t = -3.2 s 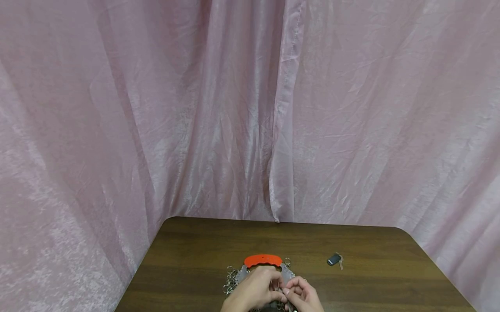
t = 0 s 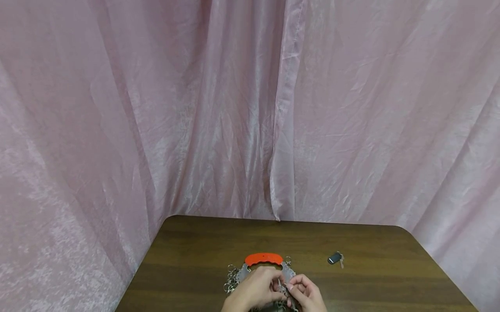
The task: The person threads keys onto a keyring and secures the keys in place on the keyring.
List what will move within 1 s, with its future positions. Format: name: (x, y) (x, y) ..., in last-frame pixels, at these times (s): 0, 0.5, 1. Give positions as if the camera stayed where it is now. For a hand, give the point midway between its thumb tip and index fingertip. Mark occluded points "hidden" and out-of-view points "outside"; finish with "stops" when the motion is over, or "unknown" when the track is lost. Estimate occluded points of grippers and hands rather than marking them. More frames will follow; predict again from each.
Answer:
left hand: (282, 291) (283, 291) (280, 275)

